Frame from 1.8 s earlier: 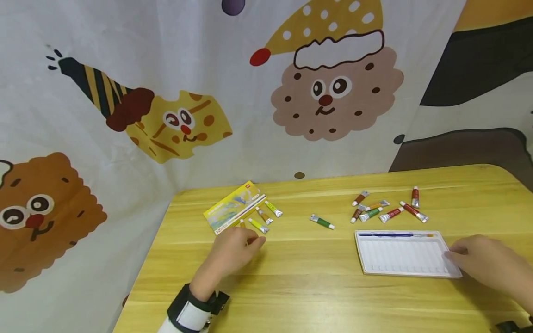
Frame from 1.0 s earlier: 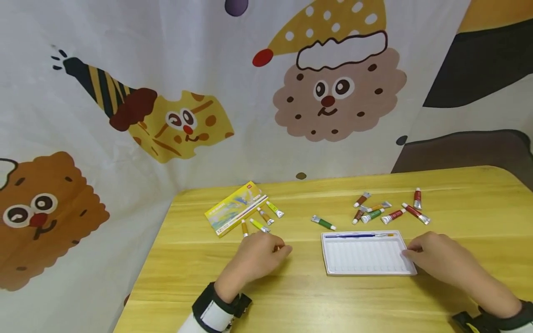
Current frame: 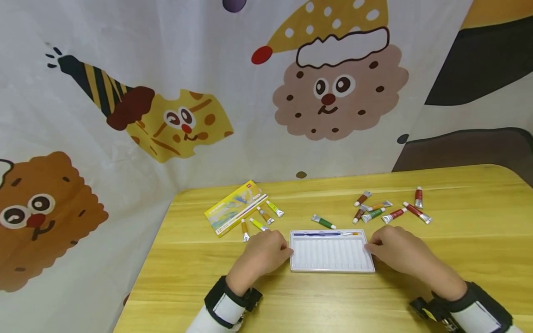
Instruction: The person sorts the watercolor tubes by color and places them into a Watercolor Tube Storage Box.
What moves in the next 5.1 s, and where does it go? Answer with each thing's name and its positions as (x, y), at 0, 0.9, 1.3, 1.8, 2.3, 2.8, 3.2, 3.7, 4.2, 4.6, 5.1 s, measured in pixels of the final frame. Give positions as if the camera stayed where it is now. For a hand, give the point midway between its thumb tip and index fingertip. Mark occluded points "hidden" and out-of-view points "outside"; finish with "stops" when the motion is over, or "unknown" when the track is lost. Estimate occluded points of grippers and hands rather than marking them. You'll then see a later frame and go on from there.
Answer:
orange-yellow paint tube: (245, 229) (245, 226) (245, 225) (250, 231) (249, 227) (249, 229) (249, 228) (259, 224) (276, 233) (286, 238) (294, 250)
left hand: (290, 258) (275, 241) (247, 234) (246, 234) (249, 233) (249, 236) (251, 236) (262, 231) (280, 235) (290, 241) (297, 248)

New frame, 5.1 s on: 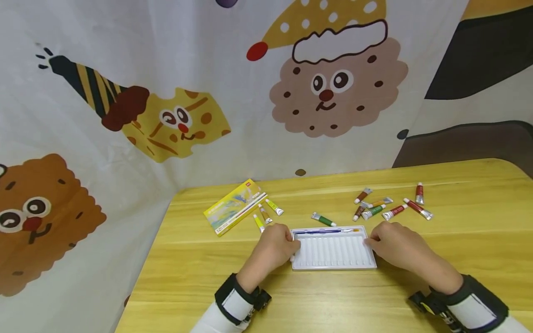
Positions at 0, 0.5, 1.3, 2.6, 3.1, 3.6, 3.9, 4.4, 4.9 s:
left hand: (297, 247) (299, 254) (298, 259) (296, 260) (297, 263) (297, 264) (295, 260) (270, 221) (267, 219)

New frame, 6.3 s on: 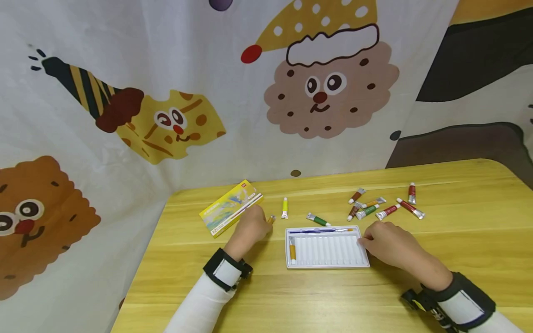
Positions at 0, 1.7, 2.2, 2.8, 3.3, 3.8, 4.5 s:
ochre paint tube: (271, 220) (296, 241) (298, 243) (297, 247) stops
left hand: (269, 229) (296, 252) (299, 255) (297, 258) stops

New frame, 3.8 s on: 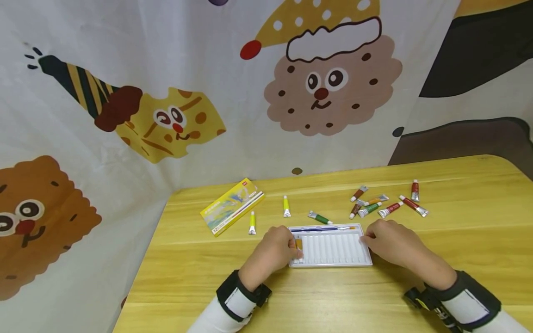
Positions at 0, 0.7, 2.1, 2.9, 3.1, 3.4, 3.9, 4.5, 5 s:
lemon yellow paint tube: (252, 222) (252, 222) hidden (255, 220) (257, 223) (258, 223) (260, 230) stops
left hand: (300, 259) (300, 259) (273, 212) (253, 230) (254, 226) (256, 218) (261, 226) (260, 230) (261, 234)

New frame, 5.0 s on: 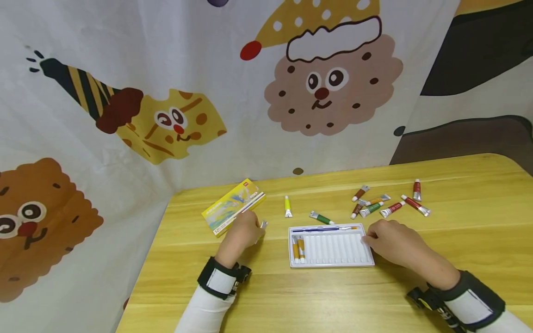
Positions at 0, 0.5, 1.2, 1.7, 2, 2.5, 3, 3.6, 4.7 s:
lemon yellow paint tube: (261, 229) (267, 218) (298, 232) (305, 249) stops
left hand: (263, 235) (266, 226) (298, 241) (305, 248) (306, 250) (307, 251) (307, 252) (307, 256) (308, 258)

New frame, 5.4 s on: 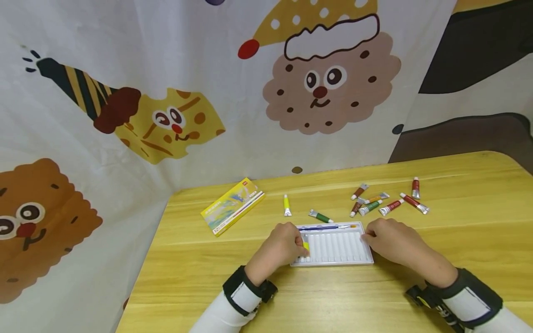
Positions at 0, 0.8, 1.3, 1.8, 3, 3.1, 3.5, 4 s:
yellow paint tube: (286, 204) (286, 204) (286, 204) (287, 202) (294, 207) (295, 207) (296, 210) (293, 204)
left hand: (307, 256) (307, 256) (296, 218) (290, 209) (291, 208) (291, 208) (295, 206) (297, 205)

